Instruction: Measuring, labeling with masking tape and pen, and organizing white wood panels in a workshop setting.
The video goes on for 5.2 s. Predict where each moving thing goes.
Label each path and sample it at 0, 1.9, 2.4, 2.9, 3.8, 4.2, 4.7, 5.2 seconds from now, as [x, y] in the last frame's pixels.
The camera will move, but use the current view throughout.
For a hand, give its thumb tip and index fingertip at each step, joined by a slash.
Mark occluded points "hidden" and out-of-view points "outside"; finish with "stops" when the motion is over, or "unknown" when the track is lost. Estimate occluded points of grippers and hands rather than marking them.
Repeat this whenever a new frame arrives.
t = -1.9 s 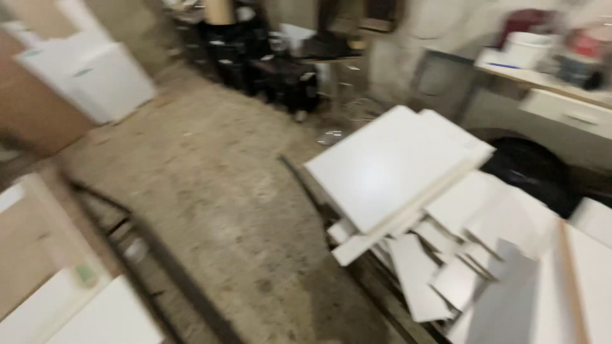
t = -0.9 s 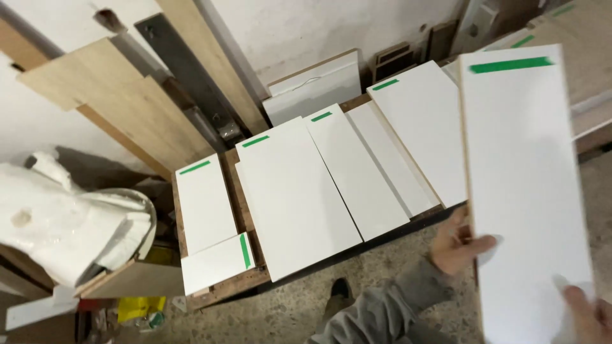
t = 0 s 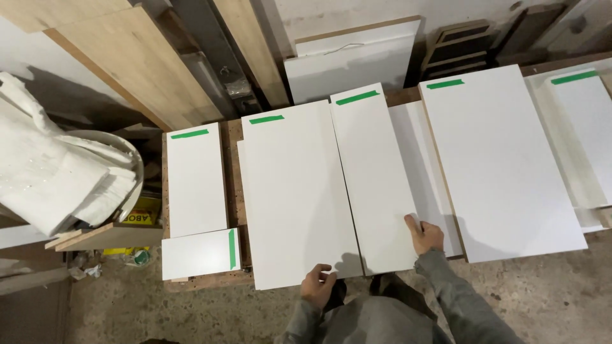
long narrow white panel with green tape: [375, 180] hidden [395, 199] [389, 195] [376, 180] [390, 182] [402, 188] [412, 217]
long narrow white panel with short green tape: [356, 182] [356, 182] [356, 182] [356, 182] [356, 182] [361, 180] [368, 185] [374, 191]
left hand: [335, 274]/[329, 269] [355, 220]/[348, 198] [354, 219]/[347, 198] [352, 220]/[347, 199] [354, 222]/[350, 200] [363, 222]/[362, 204] [393, 222]/[371, 209] [398, 273]/[386, 253]

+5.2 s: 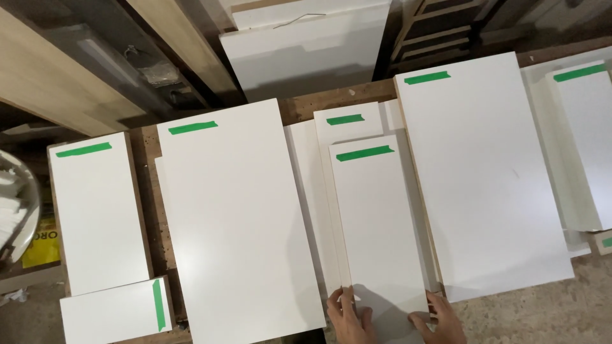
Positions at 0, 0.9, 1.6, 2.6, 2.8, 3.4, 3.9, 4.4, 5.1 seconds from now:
long narrow white panel with green tape: [381, 244] [366, 214] [398, 207] [404, 219] stops
wide white panel with green tape: [241, 225] [241, 225] [241, 225] [241, 225] [245, 223] [304, 230] [284, 258] stops
left hand: [363, 314]/[350, 290] [359, 243]/[326, 221] [378, 226]/[352, 204] [223, 278]/[179, 279] [227, 284]/[191, 284] [296, 282]/[264, 266] [200, 342]/[188, 336] outside outside
right hand: [412, 314]/[425, 292] [378, 251]/[408, 222] [406, 274]/[430, 239] [328, 317]/[337, 281] [308, 314]/[323, 279] [353, 333]/[363, 298] [289, 330]/[294, 294] outside outside

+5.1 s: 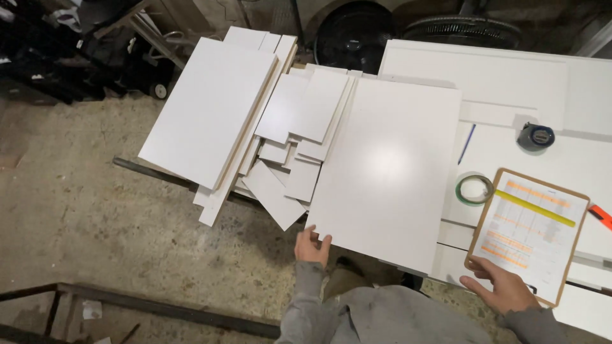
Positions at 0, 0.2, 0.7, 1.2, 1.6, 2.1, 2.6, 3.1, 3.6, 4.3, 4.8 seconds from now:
small plain white panel: [318, 105] [318, 105] [315, 193] [310, 321] outside outside outside outside outside outside outside
left hand: [328, 236]/[314, 224] [322, 196]/[295, 183] [342, 132]/[338, 100] [339, 270]/[372, 250] outside outside outside outside outside outside outside
right hand: [463, 278]/[470, 257] [461, 274]/[472, 255] outside outside outside outside outside outside outside outside outside

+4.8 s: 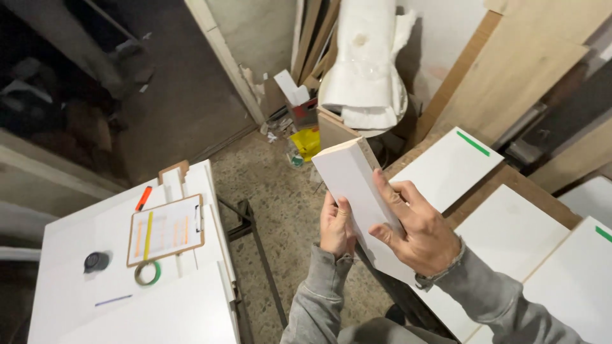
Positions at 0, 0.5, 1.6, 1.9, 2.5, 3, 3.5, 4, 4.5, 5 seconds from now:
small white panel with green tape: [378, 186] [342, 221] [327, 255] [367, 200] [353, 233] [290, 273] [216, 293] [204, 323] outside outside
small plain white panel: [359, 205] [317, 229] [311, 225] [294, 240] [294, 254] [262, 289] [191, 325] outside outside outside
left hand: [342, 198]/[345, 179] [293, 202]/[307, 199] [314, 211]/[341, 205] [272, 203]/[301, 211] [262, 221]/[275, 228] [221, 253]/[247, 265] outside/[174, 339] outside outside outside
right hand: [367, 232]/[376, 171] [338, 256]/[332, 208] [331, 287]/[306, 251] [372, 205]/[348, 165] [361, 209]/[348, 218] [272, 243]/[266, 250] [174, 268]/[181, 266] [146, 329]/[146, 318] outside outside

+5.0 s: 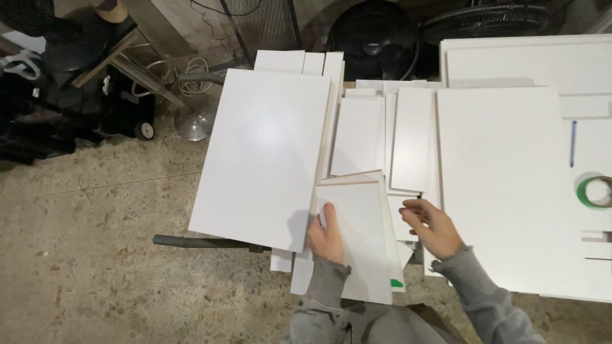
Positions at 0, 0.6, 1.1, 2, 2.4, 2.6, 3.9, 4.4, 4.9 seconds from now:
small white panel with green tape: [390, 234] [311, 207] [314, 210] [409, 197] [411, 220] [433, 232] outside [555, 209] [571, 207]
small plain white panel: [354, 241] [290, 214] [292, 213] [394, 224] [440, 239] [462, 255] [599, 244] [550, 220] [561, 215]
small plain white panel: [359, 136] [352, 135] [359, 147] [395, 151] [461, 165] [497, 184] outside [561, 201] [586, 204]
small plain white panel: hidden hidden hidden [366, 126] [366, 126] [364, 130] [565, 200] [543, 224] [569, 225]
left hand: [327, 205]/[328, 207] [254, 191]/[267, 202] [259, 185]/[277, 194] [344, 190]/[364, 187] [383, 160]/[379, 164] [366, 152]/[336, 147] [523, 221]/[509, 201] [534, 221]/[523, 186] [568, 238]/[550, 174]
right hand: [407, 211]/[407, 203] [336, 170]/[373, 154] [373, 162]/[385, 159] [424, 246]/[446, 233] [447, 237]/[462, 228] [472, 250]/[487, 246] [581, 241]/[598, 221] [558, 239]/[577, 210] [534, 253]/[575, 218]

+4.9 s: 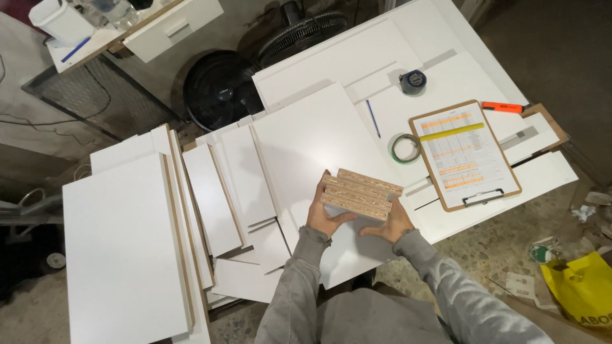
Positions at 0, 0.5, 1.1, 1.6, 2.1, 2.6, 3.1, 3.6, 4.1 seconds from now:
small white panel with green tape: [361, 188] [364, 191] [364, 193] hidden hidden hidden [330, 191] [336, 208] [339, 224]
small plain white panel: [358, 198] [362, 200] [361, 203] [333, 201] [309, 200] [335, 208] [359, 194] [360, 195] [356, 201]
small plain white panel: [355, 208] [360, 210] [360, 214] [343, 212] [334, 198] [370, 188] [402, 178] [399, 175] [380, 167]
left hand: [360, 219]/[327, 172] [361, 222]/[332, 173] [359, 221]/[331, 180] [339, 208]/[323, 202] [328, 209]/[320, 207] [324, 212]/[303, 199] [355, 216]/[335, 193] [341, 211]/[317, 179] [339, 225]/[309, 178]
right hand: [360, 237]/[380, 190] [355, 229]/[367, 206] [360, 222]/[366, 211] [358, 224]/[364, 199] [326, 236]/[355, 180] [364, 226]/[397, 177] [397, 212]/[425, 165] [393, 210]/[421, 165] [386, 204]/[400, 154]

